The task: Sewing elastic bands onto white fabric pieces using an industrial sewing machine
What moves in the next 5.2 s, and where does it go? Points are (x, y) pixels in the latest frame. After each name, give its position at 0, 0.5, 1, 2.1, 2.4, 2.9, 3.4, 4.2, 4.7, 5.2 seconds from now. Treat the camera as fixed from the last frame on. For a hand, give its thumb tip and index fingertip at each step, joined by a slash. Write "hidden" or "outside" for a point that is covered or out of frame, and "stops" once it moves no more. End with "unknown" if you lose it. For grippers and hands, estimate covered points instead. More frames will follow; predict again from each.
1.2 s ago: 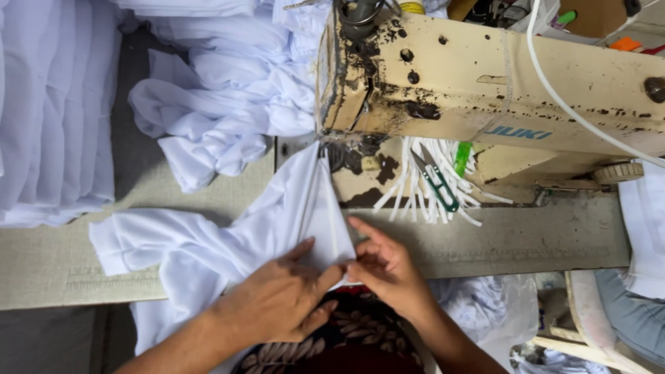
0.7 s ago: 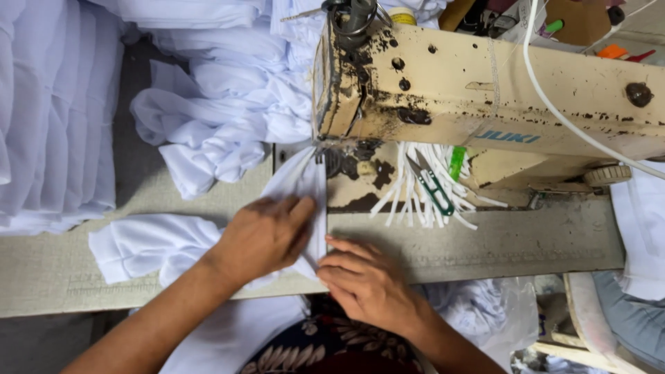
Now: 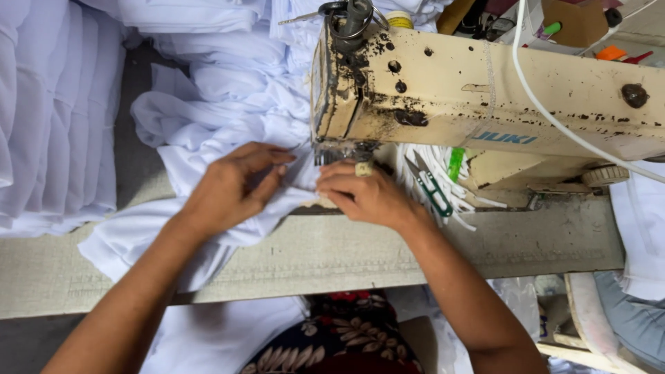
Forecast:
white fabric piece: (213, 247) (219, 214) (252, 234) (190, 223) (258, 225) (234, 212) (233, 224) (288, 192) (211, 223) (186, 218)
left hand: (285, 178)/(295, 167) (331, 234)/(327, 213) (335, 308)/(340, 280) (294, 188)/(305, 178) (283, 220)/(284, 202) (330, 260)/(321, 246) (329, 266)/(306, 264) (283, 211)/(278, 204) (305, 224)/(321, 204) (290, 198)/(307, 185)
right hand: (324, 194)/(316, 193) (302, 275)/(317, 268) (343, 261)/(345, 222) (322, 199)/(313, 197) (315, 221)/(306, 199) (333, 263)/(334, 272) (329, 280)/(322, 272) (330, 197)/(315, 187) (320, 282)/(314, 276) (321, 211)/(313, 209)

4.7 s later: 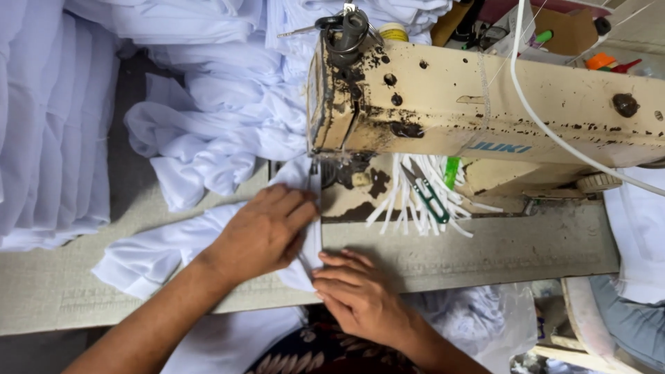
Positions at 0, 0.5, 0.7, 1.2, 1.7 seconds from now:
white fabric piece: (208, 231) (183, 226) (220, 216) (212, 216) (212, 180)
left hand: (303, 230)/(320, 211) (288, 205)/(305, 192) (304, 262)/(293, 253) (310, 217)/(316, 210) (264, 215)/(272, 207)
right hand: (318, 289)/(312, 284) (319, 218)/(311, 215) (316, 242)/(309, 241) (320, 253)/(307, 251) (297, 299)/(281, 262)

